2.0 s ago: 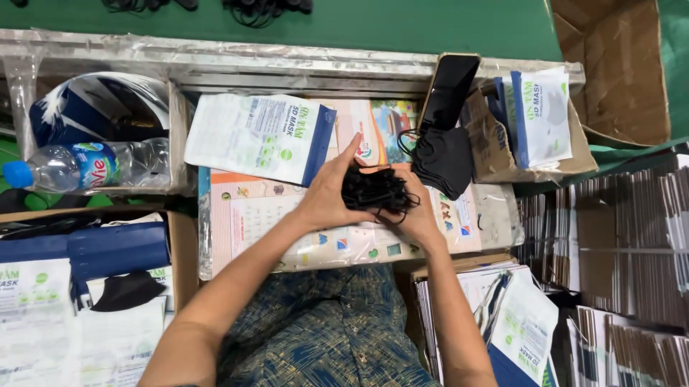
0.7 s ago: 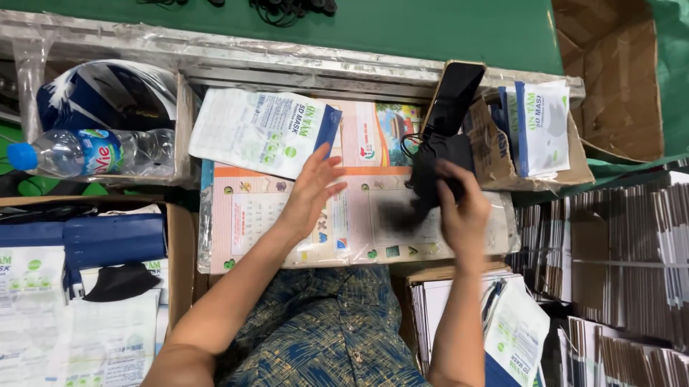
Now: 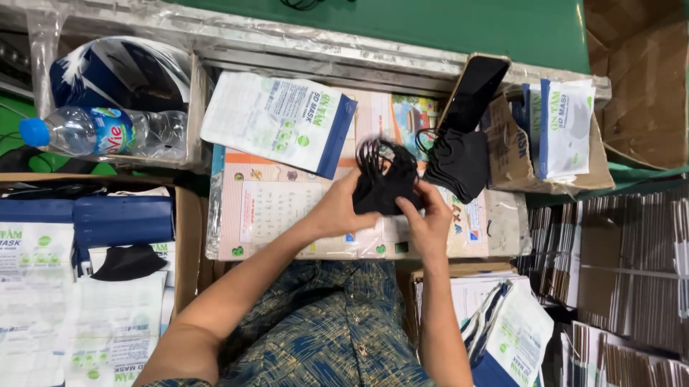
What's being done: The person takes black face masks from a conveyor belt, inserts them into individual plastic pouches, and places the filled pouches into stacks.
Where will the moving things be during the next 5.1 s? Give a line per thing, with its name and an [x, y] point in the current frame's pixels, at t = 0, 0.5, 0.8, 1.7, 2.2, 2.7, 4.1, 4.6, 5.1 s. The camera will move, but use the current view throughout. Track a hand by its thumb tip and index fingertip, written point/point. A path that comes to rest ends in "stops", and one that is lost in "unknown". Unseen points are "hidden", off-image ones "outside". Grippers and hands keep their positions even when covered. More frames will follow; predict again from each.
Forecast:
bundle of black masks: [385, 185] [395, 222] [429, 175] [424, 192] [445, 187] [452, 195] hidden hidden hidden
bundle of black masks: [312, 3] [312, 3] [312, 3] [312, 3] [312, 3] [312, 3] [312, 3] outside [500, 145]
white and blue plastic pouch: [280, 123] [280, 123] [279, 119] [357, 167] [379, 175] [400, 197] [483, 110] [627, 19] hidden
left hand: [380, 215]/[378, 175] [367, 222]/[372, 216] [354, 142]/[347, 131] [395, 172]/[401, 119] [430, 197]/[432, 150] [433, 213]/[439, 174] [494, 26]/[489, 7] [438, 22]/outside [454, 138]/[462, 115]
right hand: [401, 201]/[415, 182] [383, 212]/[402, 171] [408, 188]/[423, 175] [417, 188]/[441, 162] [434, 213]/[433, 194] [437, 213]/[440, 197] [559, 123]/[566, 121] [610, 122]/[655, 101] [500, 156]/[511, 120]

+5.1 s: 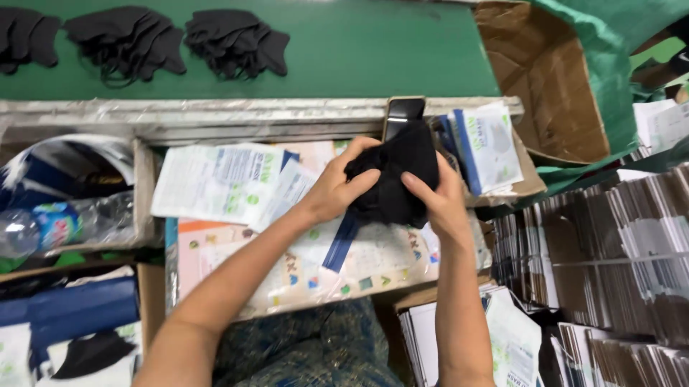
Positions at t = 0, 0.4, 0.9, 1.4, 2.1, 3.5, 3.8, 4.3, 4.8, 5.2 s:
bundle of black masks: [393, 177] [438, 211] [378, 245] [377, 251] [415, 237] hidden hidden hidden hidden hidden
bundle of black masks: [237, 43] [237, 43] [237, 43] [237, 43] [237, 43] [237, 43] [237, 43] [237, 43] [338, 36] [383, 84]
white and blue plastic pouch: [310, 215] [310, 215] [310, 215] [310, 215] [307, 202] [350, 234] [350, 232] [383, 196] [510, 53] hidden
left hand: [372, 173]/[378, 151] [327, 219]/[333, 194] [366, 259]/[368, 210] [368, 260]/[361, 206] [351, 218]/[342, 205] [371, 236]/[365, 216] [371, 229]/[372, 208] [403, 182]/[398, 177] [390, 61]/[347, 8] [361, 94]/[367, 80]
right hand: [417, 181]/[423, 147] [443, 217]/[462, 197] [380, 258]/[407, 216] [379, 258]/[380, 239] [396, 246]/[406, 233] [381, 241]/[376, 230] [387, 238]/[381, 230] [421, 194]/[425, 189] [558, 97]/[590, 79] [437, 161]/[479, 121]

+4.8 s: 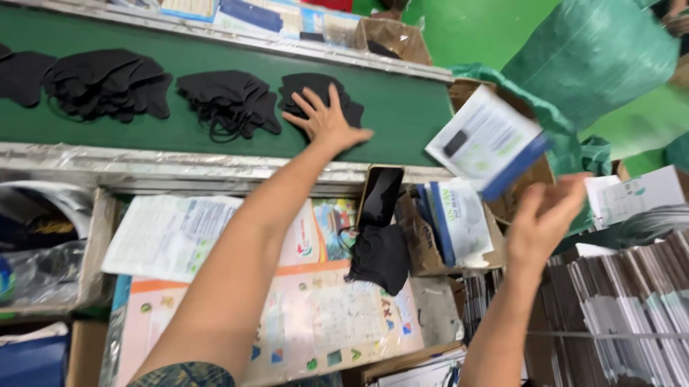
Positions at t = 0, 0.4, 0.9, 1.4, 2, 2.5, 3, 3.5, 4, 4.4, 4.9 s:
bundle of black masks: [321, 102] [365, 153] [316, 297] [330, 305] [352, 354] [307, 294] [313, 337] [341, 281] [284, 301] hidden hidden
white and blue plastic pouch: [178, 236] [178, 236] [178, 236] [178, 236] [178, 236] [178, 236] [178, 236] [223, 259] [240, 276] [302, 322] [336, 312]
left hand: [371, 132]/[331, 81] [340, 165]/[347, 152] [316, 341]/[296, 248] [325, 345]/[306, 264] [283, 354]/[296, 270] [294, 342]/[305, 286] [296, 336]/[308, 323] [263, 273]/[264, 271] [276, 285]/[268, 243] [322, 333]/[324, 267] [346, 307]/[348, 291]
right hand: [533, 189]/[563, 176] [416, 248]/[458, 215] [321, 321]/[332, 280] [332, 324]/[342, 294] [382, 335]/[377, 305] [347, 294]/[354, 271] [309, 320]/[324, 285] [324, 297]/[340, 276] [296, 299]/[304, 275] [351, 316]/[345, 309] [356, 322]/[366, 296]

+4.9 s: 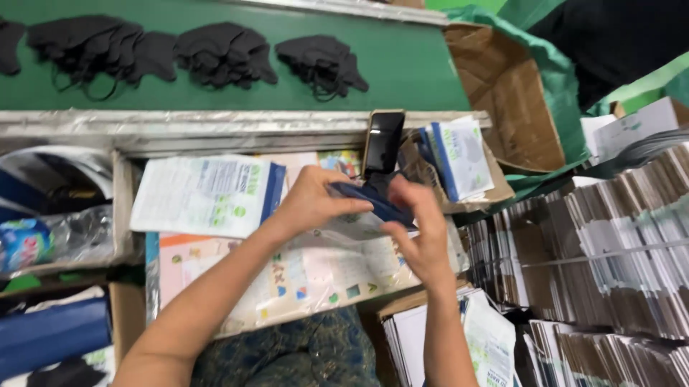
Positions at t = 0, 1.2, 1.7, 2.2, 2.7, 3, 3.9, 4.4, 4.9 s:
bundle of black masks: [321, 65] [332, 64] [325, 223] [325, 234] [354, 211] [338, 219] [328, 215] hidden hidden
white and blue plastic pouch: [209, 195] [209, 195] [209, 195] [209, 195] [203, 198] [239, 208] [283, 217] [323, 233] [364, 204]
left hand: [369, 210]/[368, 198] [323, 104]/[321, 55] [320, 241]/[301, 171] [329, 256]/[310, 185] [278, 202]/[270, 194] [280, 215]/[281, 211] [315, 222]/[313, 195] [344, 227]/[342, 200] [368, 189]/[362, 185]
right hand: [378, 221]/[385, 196] [335, 55]/[354, 46] [328, 248]/[338, 193] [315, 260]/[334, 203] [334, 224]/[343, 210] [324, 234]/[333, 211] [335, 230]/[338, 216] [357, 231]/[352, 220] [384, 192]/[386, 189]

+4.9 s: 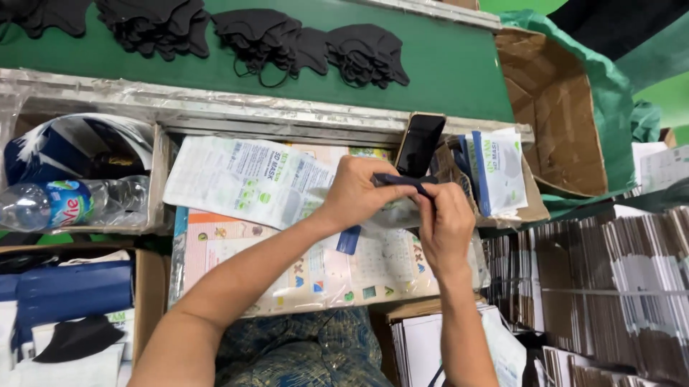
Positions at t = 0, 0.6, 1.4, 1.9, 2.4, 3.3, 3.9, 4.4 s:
bundle of black masks: [366, 54] [372, 55] [360, 214] [361, 222] [439, 266] [363, 245] [379, 248] [387, 255]
white and blue plastic pouch: [396, 202] [525, 89] hidden hidden hidden hidden hidden hidden
left hand: [406, 187]/[401, 183] [349, 82]/[355, 42] [346, 224]/[344, 156] [358, 244]/[350, 179] [331, 237]/[329, 196] [352, 242]/[367, 219] [364, 263]/[368, 229] [378, 251]/[389, 236]
right hand: [422, 192]/[425, 190] [448, 38]/[476, 50] [359, 234]/[388, 179] [352, 239]/[366, 210] [427, 242]/[433, 222] [387, 243]/[384, 241] [369, 269]/[400, 220] [380, 255]/[381, 241]

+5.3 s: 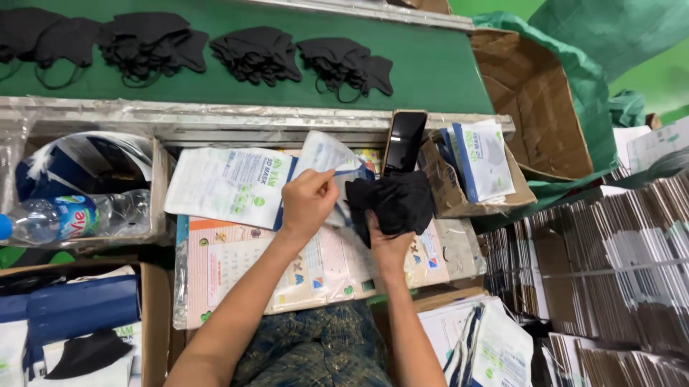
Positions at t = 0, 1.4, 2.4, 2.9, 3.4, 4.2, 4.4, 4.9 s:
bundle of black masks: [344, 65] [344, 65] [364, 78] [347, 238] [347, 235] [362, 216] [353, 207] hidden
white and blue plastic pouch: [334, 177] [403, 184] hidden hidden hidden hidden hidden hidden
white and blue plastic pouch: [228, 186] [228, 186] [228, 186] [228, 186] [228, 186] [256, 201] [277, 211] [345, 229]
left hand: [335, 187]/[338, 179] [423, 169]/[414, 166] [353, 122]/[362, 74] [347, 250]/[324, 184] [351, 249]/[346, 185] [305, 213]/[304, 212] [307, 199]/[309, 190] [360, 237]/[353, 195]
right hand: [382, 219]/[382, 209] [435, 177]/[439, 172] [383, 78]/[384, 73] [348, 258]/[356, 220] [340, 249]/[366, 200] [346, 231]/[354, 212] [343, 221]/[351, 205] [368, 242]/[369, 231]

